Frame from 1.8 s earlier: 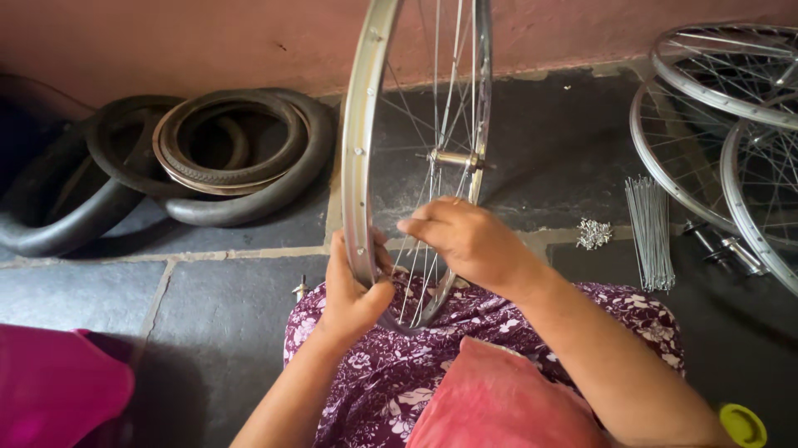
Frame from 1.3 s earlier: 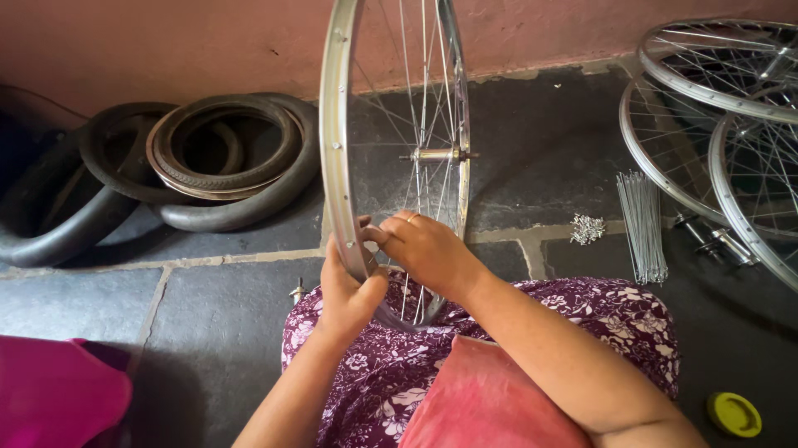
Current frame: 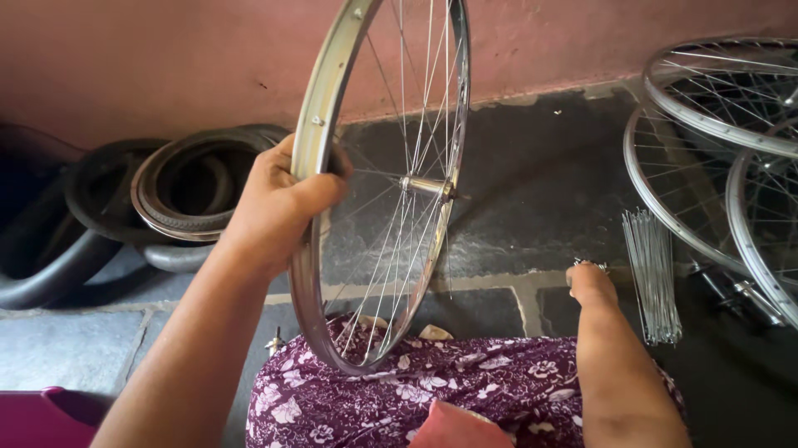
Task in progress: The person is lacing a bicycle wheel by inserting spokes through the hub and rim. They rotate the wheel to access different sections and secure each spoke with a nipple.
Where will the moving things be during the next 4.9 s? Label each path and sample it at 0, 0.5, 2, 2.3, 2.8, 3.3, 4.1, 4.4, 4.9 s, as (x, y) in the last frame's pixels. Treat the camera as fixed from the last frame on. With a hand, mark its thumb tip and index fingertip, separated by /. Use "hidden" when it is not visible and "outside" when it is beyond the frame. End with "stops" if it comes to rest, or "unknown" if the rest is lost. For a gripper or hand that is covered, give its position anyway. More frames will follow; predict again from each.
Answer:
silver bicycle wheel: (387, 180) (379, 182) (414, 236) (406, 232) (392, 242) (386, 241) (381, 242) (379, 243) (367, 242)
small metal spoke nipple: hidden hidden hidden hidden (485, 352) (464, 339) hidden hidden hidden
left hand: (339, 187)/(340, 171) (329, 194)/(339, 186) (466, 329)/(473, 324) (467, 314)/(479, 311) (469, 314)/(486, 310) (466, 314)/(484, 305) (465, 312)/(484, 299) (462, 314)/(483, 303) (448, 314)/(467, 311)
right hand: (572, 269)/(571, 268) (563, 253)/(564, 250) (470, 442)/(465, 435) (500, 415)/(494, 409) (495, 357)/(500, 355) (466, 349)/(460, 345) (464, 366)/(453, 354) (470, 373)/(451, 351) (460, 369)/(437, 346)

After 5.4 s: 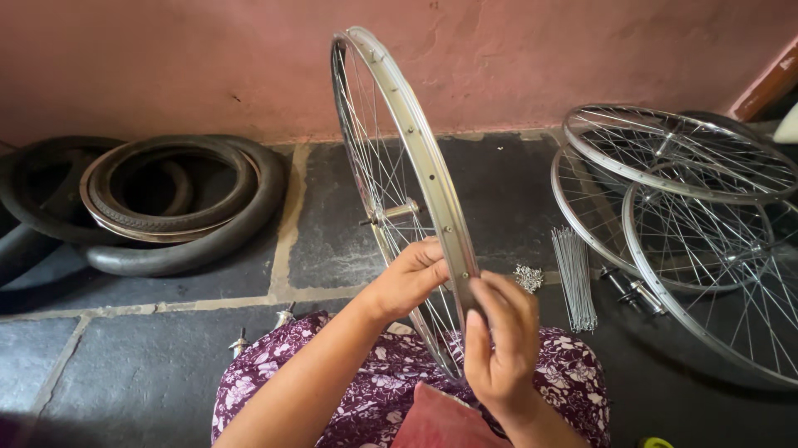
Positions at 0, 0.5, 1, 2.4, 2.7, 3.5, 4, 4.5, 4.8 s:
right hand: (473, 313)/(480, 284) (458, 340)/(499, 300) (448, 314)/(463, 270) (474, 283)/(470, 268) (480, 289)/(468, 268) (476, 286)/(469, 269) (464, 279)/(468, 270) stops

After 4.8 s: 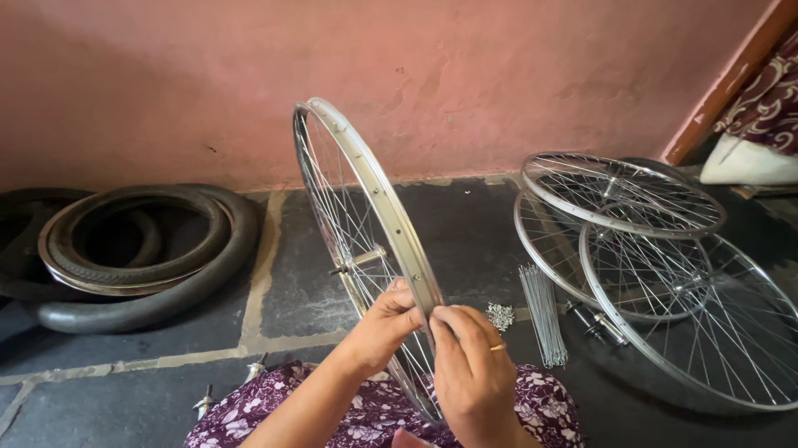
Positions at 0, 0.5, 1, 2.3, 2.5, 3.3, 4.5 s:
left hand: (430, 315)/(439, 315) (432, 314)/(441, 324) (434, 313)/(444, 323) (420, 346)/(425, 303) (442, 365)/(420, 306) (392, 376)/(399, 352) (408, 363)/(409, 340)
right hand: (435, 329)/(436, 313) (431, 413)/(469, 369) (436, 411)/(452, 368) (422, 423)/(429, 380) (419, 418)/(415, 385) (376, 204)/(357, 166) (391, 127)/(361, 103)

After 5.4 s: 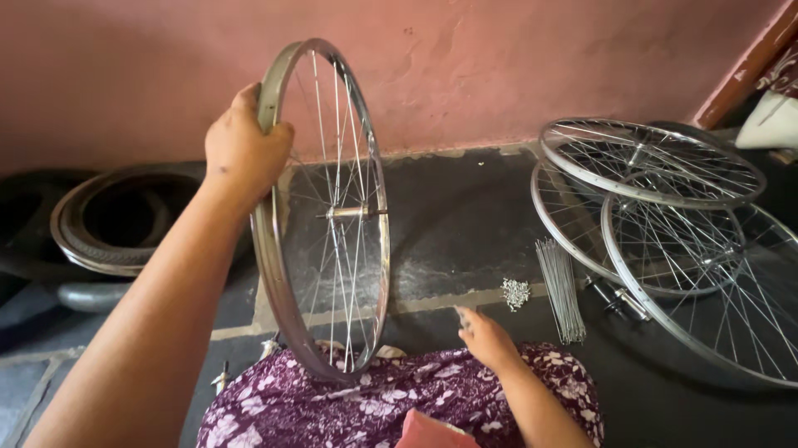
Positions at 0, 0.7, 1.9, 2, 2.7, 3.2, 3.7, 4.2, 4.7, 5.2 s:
silver bicycle wheel: (324, 212) (374, 191) (369, 198) (372, 197) (357, 203) (342, 224) (347, 228) (375, 215) (383, 193) (392, 192)
left hand: (284, 125)/(254, 81) (355, 103)/(351, 54) (375, 100)/(367, 68) (376, 109)/(370, 73) (318, 155)/(311, 125) (319, 252)/(319, 211) (314, 318)/(338, 270) (319, 330)/(344, 271) (311, 227)/(330, 174) (312, 216)/(339, 167)
right hand: (461, 333)/(460, 312) (412, 289)/(403, 265) (384, 202)/(370, 169) (388, 196)/(384, 186) (379, 187)/(373, 188) (359, 233)/(351, 234) (475, 279)/(476, 271) (530, 292)/(533, 293) (510, 313)/(517, 303) (518, 297)/(516, 299)

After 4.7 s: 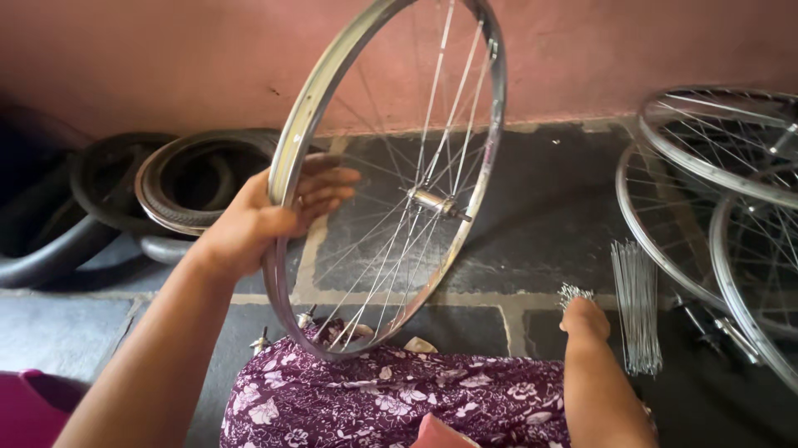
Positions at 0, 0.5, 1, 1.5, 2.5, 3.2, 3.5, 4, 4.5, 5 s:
silver bicycle wheel: (391, 184) (403, 183) (386, 211) (378, 245) (410, 237) (387, 240) (380, 244) (359, 249) stops
small metal spoke nipple: hidden hidden hidden hidden (427, 438) (458, 440) (506, 347) hidden hidden hidden
left hand: (298, 221)/(333, 158) (300, 208)/(344, 149) (332, 264)/(350, 235) (388, 323)/(390, 302) (446, 302)/(462, 299) (438, 299)/(447, 303) (431, 298)/(447, 294) (428, 296)/(443, 285) (422, 291)/(441, 284) (407, 302)/(431, 286)
right hand: (562, 321)/(573, 311) (574, 304)/(572, 305) (533, 322)/(538, 312) outside/(378, 446) (430, 441)/(435, 431) (463, 442)/(464, 436) (520, 358)/(521, 344) (422, 329)/(405, 312) (420, 327)/(410, 313) (413, 343)/(399, 319)

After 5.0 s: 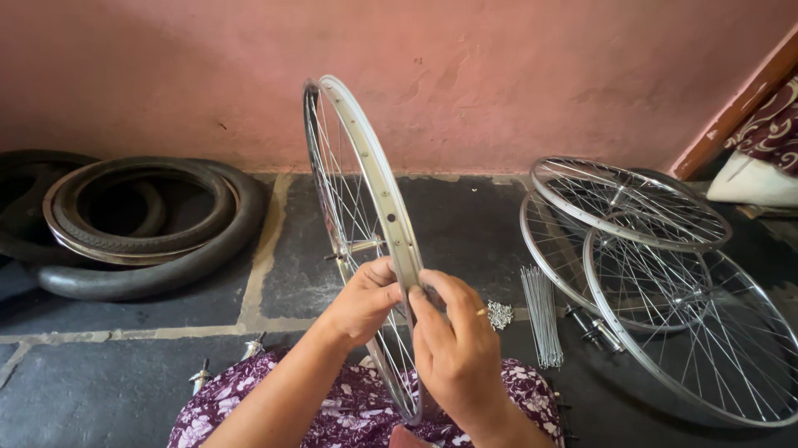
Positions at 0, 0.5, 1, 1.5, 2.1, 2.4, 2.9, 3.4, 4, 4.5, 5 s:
silver bicycle wheel: (367, 246) (366, 246) (367, 246) (369, 246) (374, 247) (374, 246) (371, 246) (372, 247) (352, 240) (326, 223) (343, 213)
left hand: (403, 289)/(418, 279) (403, 286)/(419, 278) (405, 285)/(423, 279) (401, 280)/(414, 276) (408, 293)/(418, 277) (409, 287)/(421, 284) (402, 290)/(414, 280) (406, 290)/(417, 280) (346, 197)/(309, 157) (318, 129)/(330, 94) (348, 114)/(353, 103)
right hand: (419, 310)/(415, 287) (423, 320)/(413, 290) (426, 317)/(418, 287) (426, 318)/(418, 284) (438, 343)/(449, 303) (417, 413)/(449, 369) (400, 426)/(409, 380) (399, 424)/(409, 381) (380, 447)/(376, 395) (389, 417)/(386, 389) (421, 273)/(416, 238)

